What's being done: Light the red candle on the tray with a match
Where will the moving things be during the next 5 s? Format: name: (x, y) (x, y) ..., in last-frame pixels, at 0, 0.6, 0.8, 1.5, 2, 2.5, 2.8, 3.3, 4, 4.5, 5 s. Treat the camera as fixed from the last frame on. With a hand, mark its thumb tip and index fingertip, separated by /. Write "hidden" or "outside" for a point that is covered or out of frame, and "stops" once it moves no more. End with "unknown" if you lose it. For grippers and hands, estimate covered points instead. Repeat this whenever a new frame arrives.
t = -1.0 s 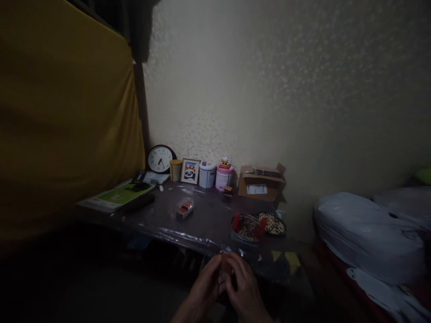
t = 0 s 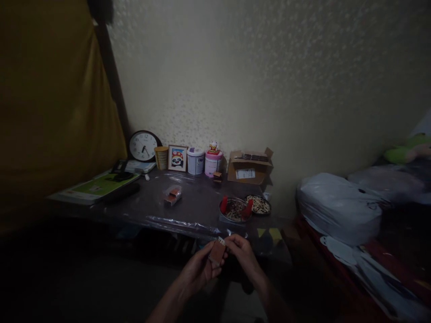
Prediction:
small brown matchbox: (217, 251) (213, 258) (214, 259) (213, 257) (215, 259) (207, 247) (206, 246) (209, 248) (212, 239) stops
left hand: (214, 243)/(223, 246) (214, 247)/(218, 248) (214, 248)/(219, 250) (212, 247)/(218, 243) (215, 246)/(221, 248) (206, 237)/(211, 234) (202, 237)/(208, 234) (206, 240)/(211, 243) (215, 243)/(213, 229) (209, 239)/(207, 227) (210, 239)/(210, 231)
right hand: (225, 240)/(225, 246) (222, 250)/(217, 251) (223, 251)/(218, 254) (229, 250)/(223, 253) (222, 249)/(220, 252) (218, 248)/(217, 240) (211, 258)/(212, 241) (210, 258)/(210, 243) (221, 246)/(221, 236) (230, 234)/(228, 233) (231, 234)/(230, 230)

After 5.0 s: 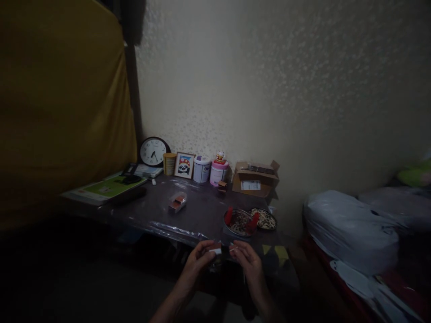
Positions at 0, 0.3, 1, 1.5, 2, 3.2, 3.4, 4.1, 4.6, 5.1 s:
small brown matchbox: (215, 249) (217, 249) (219, 250) (217, 244) (218, 246) (209, 241) (208, 240) (206, 238) stops
wooden matchstick: (230, 249) (230, 245) (225, 249) (222, 245) (223, 247) (248, 235) (250, 236) (244, 230) (239, 214) (236, 208)
left hand: (214, 252)/(214, 244) (214, 252)/(215, 244) (215, 252)/(216, 248) (211, 246)/(212, 243) (213, 249)/(215, 248) (207, 240)/(209, 241) (206, 240)/(207, 240) (202, 238)/(204, 240) stops
right hand: (235, 248)/(234, 244) (236, 247)/(234, 246) (230, 250)/(228, 250) (227, 245)/(224, 245) (232, 254)/(227, 250) (256, 241)/(253, 242) (255, 241)/(252, 241) (249, 234)/(248, 232) (243, 219)/(243, 219) (240, 211)/(240, 212)

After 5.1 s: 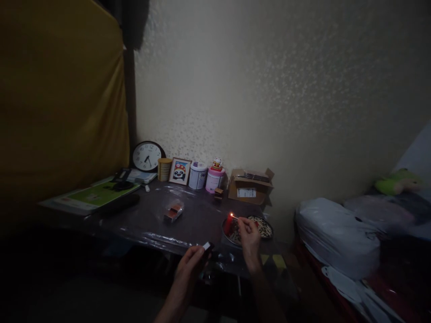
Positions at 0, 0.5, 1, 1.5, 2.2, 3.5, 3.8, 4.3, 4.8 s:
small brown matchbox: (207, 248) (207, 249) (208, 249) (208, 249) (208, 249) (211, 253) (212, 254) (212, 257) hidden
wooden matchstick: (235, 217) (235, 217) (235, 217) (235, 217) (234, 216) (283, 242) (278, 240) (269, 226) (264, 226)
left hand: (203, 249)/(204, 250) (204, 248)/(205, 251) (205, 249)/(206, 253) (203, 249)/(204, 252) (203, 249)/(205, 251) (207, 252)/(208, 255) (208, 253)/(211, 257) (207, 254)/(209, 260) unknown
right hand: (240, 220)/(239, 220) (240, 219)/(238, 219) (239, 220)/(238, 221) (240, 220)/(239, 221) (239, 219)/(238, 220) (289, 240)/(291, 244) (282, 241)/(283, 242) (271, 227)/(272, 230) (266, 227)/(265, 229)

